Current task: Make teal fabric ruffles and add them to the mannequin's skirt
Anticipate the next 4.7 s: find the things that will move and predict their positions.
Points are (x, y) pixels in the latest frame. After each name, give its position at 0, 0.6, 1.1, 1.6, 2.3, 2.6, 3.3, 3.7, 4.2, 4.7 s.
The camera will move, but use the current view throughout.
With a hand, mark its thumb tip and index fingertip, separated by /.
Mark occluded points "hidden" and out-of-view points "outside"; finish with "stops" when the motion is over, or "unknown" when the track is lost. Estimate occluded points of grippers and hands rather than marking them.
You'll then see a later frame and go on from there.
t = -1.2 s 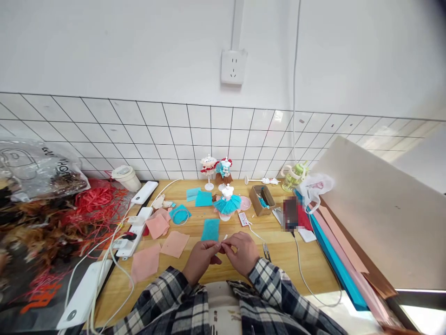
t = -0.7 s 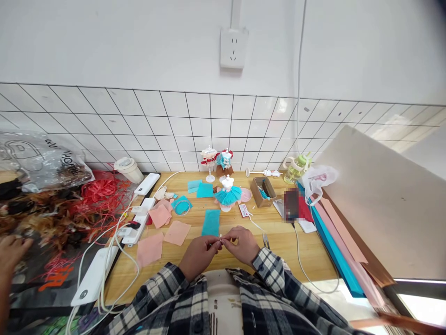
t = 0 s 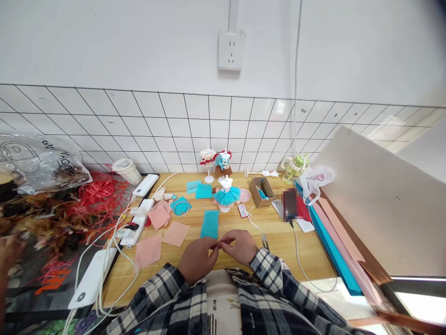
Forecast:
small white tape strip: (219, 242) (223, 243) (219, 241) (219, 241) (219, 242) (219, 243) (222, 247) (218, 236) (221, 231) (224, 238)
left hand: (217, 247)/(220, 251) (223, 251)/(226, 261) (222, 247)/(223, 257) (220, 252)/(223, 262) (222, 252)/(227, 255) (220, 252)/(223, 258) (222, 249)/(223, 255) (223, 246)/(224, 249) (222, 243)/(225, 244) (220, 247)/(220, 252)

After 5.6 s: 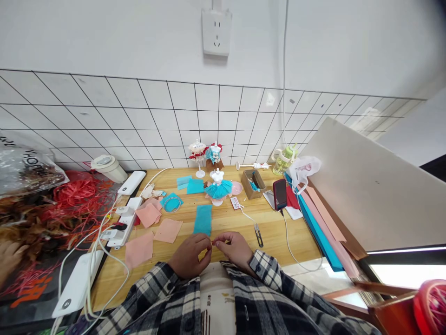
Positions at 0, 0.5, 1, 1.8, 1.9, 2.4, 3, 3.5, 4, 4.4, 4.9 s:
small white tape strip: (211, 243) (210, 246) (208, 245) (223, 232) (217, 235) (219, 244) (235, 231) (219, 234) (221, 224) (214, 234) (215, 240)
left hand: (208, 252)/(211, 255) (208, 247)/(206, 253) (207, 246)/(204, 251) (209, 241)/(210, 233) (217, 241)/(219, 233) (215, 246)/(217, 254) (194, 239)/(199, 239) (213, 238)/(208, 236) (208, 236)/(218, 222) (207, 239)/(217, 224) (214, 234)/(212, 244)
right hand: (217, 242)/(213, 244) (220, 247)/(209, 231) (217, 246)/(211, 233) (226, 233)/(225, 235) (222, 236)/(220, 237) (223, 244)/(221, 246) (238, 231)/(237, 235) (222, 233)/(220, 237) (221, 229)/(230, 200) (214, 235)/(222, 211) (219, 237)/(220, 211)

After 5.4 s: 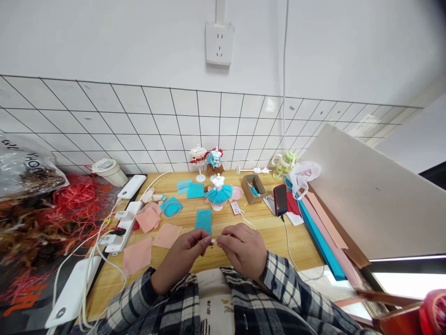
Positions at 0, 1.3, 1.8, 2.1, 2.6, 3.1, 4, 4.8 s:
small white tape strip: (213, 241) (216, 245) (213, 233) (212, 236) (215, 239) (217, 238) (214, 250) (241, 215)
left hand: (212, 239)/(209, 249) (216, 246)/(213, 258) (211, 235)/(215, 245) (213, 239)/(217, 244) (213, 246)/(218, 250) (210, 238)/(205, 237) (217, 249)/(198, 247) (212, 250)/(198, 253)
right hand: (222, 245)/(218, 244) (217, 244)/(220, 246) (219, 241)/(214, 237) (216, 239)/(212, 237) (219, 240)/(215, 241) (218, 238)/(218, 241) (214, 250)/(214, 253) (241, 219)/(241, 221)

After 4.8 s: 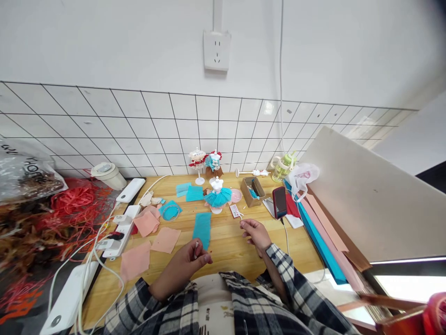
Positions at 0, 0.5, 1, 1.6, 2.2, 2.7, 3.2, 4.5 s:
teal fabric rectangle: (202, 229) (202, 229) (202, 229) (202, 229) (201, 231) (205, 230) (201, 232) (211, 233)
left hand: (211, 254)/(197, 257) (208, 257)/(195, 261) (203, 248)/(193, 255) (218, 252)/(224, 258) (197, 250)/(205, 246) (203, 256)/(209, 250) unknown
right hand: (240, 222)/(240, 224) (237, 216)/(237, 217) (234, 213)/(235, 214) (209, 253)/(204, 253) (257, 199)/(256, 192) (211, 254)/(209, 253) (219, 254)/(217, 253) (214, 255)/(214, 254)

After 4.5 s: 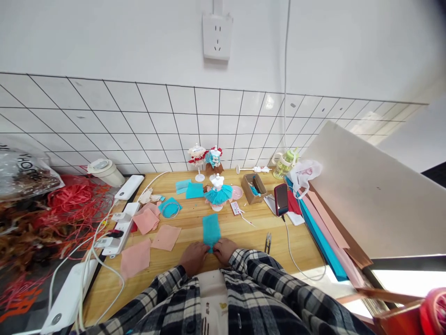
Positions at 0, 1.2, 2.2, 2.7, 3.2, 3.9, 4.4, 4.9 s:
teal fabric rectangle: (211, 231) (210, 235) (214, 238) (214, 240) (214, 243) (212, 247) stops

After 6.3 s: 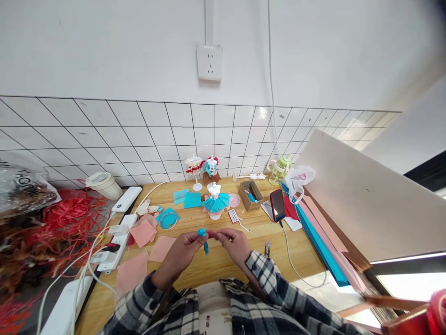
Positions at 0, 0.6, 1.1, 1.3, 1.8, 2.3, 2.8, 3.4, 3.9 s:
teal fabric rectangle: (204, 240) (203, 272) (213, 241) (213, 242) (206, 247) (210, 251) (200, 267) (204, 262) (205, 255)
left hand: (210, 235)/(216, 237) (217, 271)/(214, 286) (213, 245)/(211, 258) (213, 246)/(208, 261) (216, 249)/(216, 246) (213, 249)/(211, 259) (213, 255)/(213, 268) (216, 253)/(214, 263) (214, 247)/(211, 257)
right hand: (216, 236)/(214, 236) (211, 269)/(203, 255) (219, 241)/(215, 227) (214, 247)/(212, 235) (215, 245)/(213, 244) (211, 255)/(206, 247) (215, 251)/(211, 256) (238, 222)/(237, 220) (233, 221)/(235, 219)

